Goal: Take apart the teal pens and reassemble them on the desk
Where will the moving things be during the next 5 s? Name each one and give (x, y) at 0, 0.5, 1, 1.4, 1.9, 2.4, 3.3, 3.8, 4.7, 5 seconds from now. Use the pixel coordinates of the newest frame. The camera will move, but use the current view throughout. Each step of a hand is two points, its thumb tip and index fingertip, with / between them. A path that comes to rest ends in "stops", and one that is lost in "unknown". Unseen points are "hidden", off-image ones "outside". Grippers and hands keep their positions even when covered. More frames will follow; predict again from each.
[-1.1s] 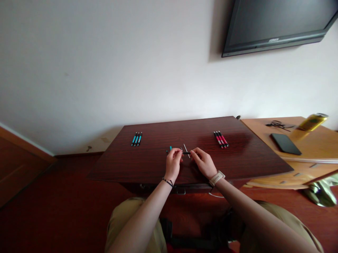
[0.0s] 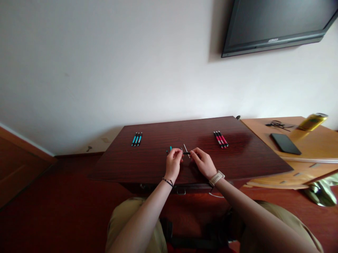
black pen grip section with silver tip: (186, 153) (186, 154) (187, 155) (186, 154) (186, 155) (184, 154) (176, 159) hidden hidden hidden
thin white ink refill: (186, 150) (186, 150) (186, 150) (186, 150) (186, 150) (186, 150) (191, 155) (191, 160) (186, 161) (186, 161)
left hand: (182, 152)/(182, 153) (182, 152)/(182, 153) (183, 152)/(183, 153) (183, 151)/(183, 153) (183, 151)/(182, 154) (180, 150)/(180, 155) (172, 151)/(174, 157) unknown
right hand: (191, 152)/(192, 158) (191, 153)/(193, 159) (191, 152)/(193, 162) (190, 154)/(190, 157) (191, 152)/(193, 161) (191, 155)/(188, 156) (199, 161)/(194, 161) (200, 160)/(196, 160) (195, 160)/(193, 160) (196, 160)/(193, 160)

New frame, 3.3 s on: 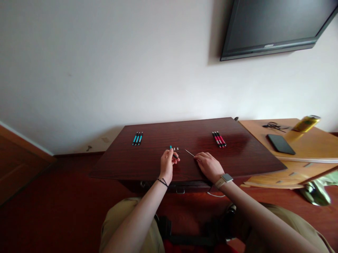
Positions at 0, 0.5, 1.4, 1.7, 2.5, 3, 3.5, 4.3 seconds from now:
black pen grip section with silver tip: (176, 157) hidden hidden hidden hidden hidden hidden (187, 157)
thin white ink refill: (191, 154) (190, 158) (185, 160) (186, 160) (187, 159) (188, 159) (193, 159) (195, 157)
right hand: (198, 160)/(193, 160) (199, 159)/(195, 158) (194, 159)/(192, 159) (195, 159)/(192, 159) (189, 158)/(186, 158) (190, 158)/(188, 157) (196, 158)/(193, 157) (201, 157)/(198, 156)

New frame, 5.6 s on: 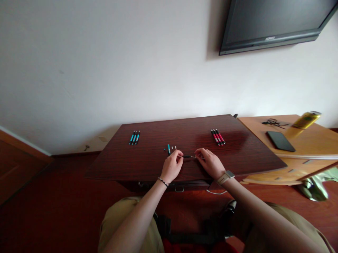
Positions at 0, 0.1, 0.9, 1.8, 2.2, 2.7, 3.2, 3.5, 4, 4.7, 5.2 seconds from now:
black pen grip section with silver tip: (186, 156) (186, 157) (185, 155) (186, 157) (181, 151) (180, 151) (181, 151) (182, 151) (182, 154) stops
thin white ink refill: (194, 157) (194, 157) (193, 157) (191, 150) stops
right hand: (198, 156)/(196, 155) (198, 156)/(196, 155) (197, 156)/(196, 155) (193, 156)/(191, 155) (197, 154)/(197, 141) (198, 151)/(204, 138) (187, 157)/(188, 142) (183, 154)/(186, 143) (184, 149)/(187, 147) stops

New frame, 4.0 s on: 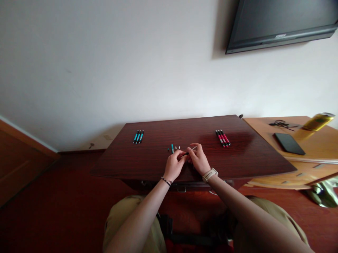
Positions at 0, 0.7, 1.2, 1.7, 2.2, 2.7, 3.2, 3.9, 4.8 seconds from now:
black pen grip section with silver tip: (186, 154) (187, 155) (187, 154) (187, 154) (188, 154) (192, 152) (186, 151) stops
thin white ink refill: (193, 149) (193, 150) (194, 149) (193, 149) (195, 149) (201, 147) (196, 149) stops
left hand: (186, 156)/(187, 156) (187, 157)/(188, 157) (187, 157)/(188, 158) (187, 157)/(188, 158) (187, 157)/(188, 156) (186, 157)/(188, 156) (187, 156)/(189, 157) (190, 161)/(191, 152) (193, 162)/(192, 152)
right hand: (188, 149)/(191, 147) (189, 149)/(190, 147) (189, 150)/(190, 147) (189, 150)/(190, 148) (191, 149)/(193, 146) (198, 146)/(200, 147) (201, 147)/(200, 148) stops

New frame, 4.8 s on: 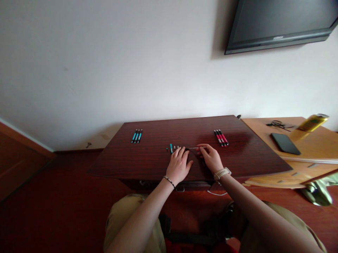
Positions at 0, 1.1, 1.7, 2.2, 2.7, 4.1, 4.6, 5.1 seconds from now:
thin white ink refill: (194, 148) (195, 150) (195, 152) (192, 153) (191, 154) (191, 158) (191, 163) (191, 162)
right hand: (200, 147)/(198, 147) (201, 147)/(200, 148) (201, 152)/(199, 152) (197, 154)/(195, 155) (192, 154)/(191, 152) (195, 160)/(192, 155) (194, 166)/(192, 162) (194, 163)/(191, 161)

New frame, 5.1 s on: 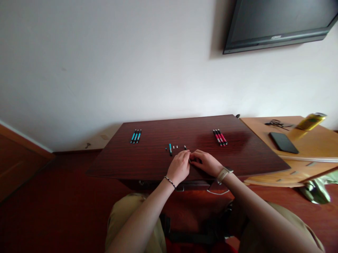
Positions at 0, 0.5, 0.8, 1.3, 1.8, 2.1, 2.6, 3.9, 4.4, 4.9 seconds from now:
left hand: (187, 161)/(193, 155) (186, 161)/(192, 154) (185, 161)/(191, 155) (185, 161)/(191, 154) (186, 162)/(192, 155) (186, 161)/(192, 155) (186, 160)/(191, 152) (180, 156)/(179, 147) (179, 156)/(179, 147) (180, 156)/(181, 149)
right hand: (193, 163)/(190, 161) (191, 161)/(189, 161) (191, 161)/(189, 161) (190, 160)/(190, 161) (190, 158)/(190, 160) (190, 158)/(190, 160) (189, 157)/(189, 159) (184, 151)/(176, 145) (182, 151)/(174, 147) (183, 149)/(176, 144)

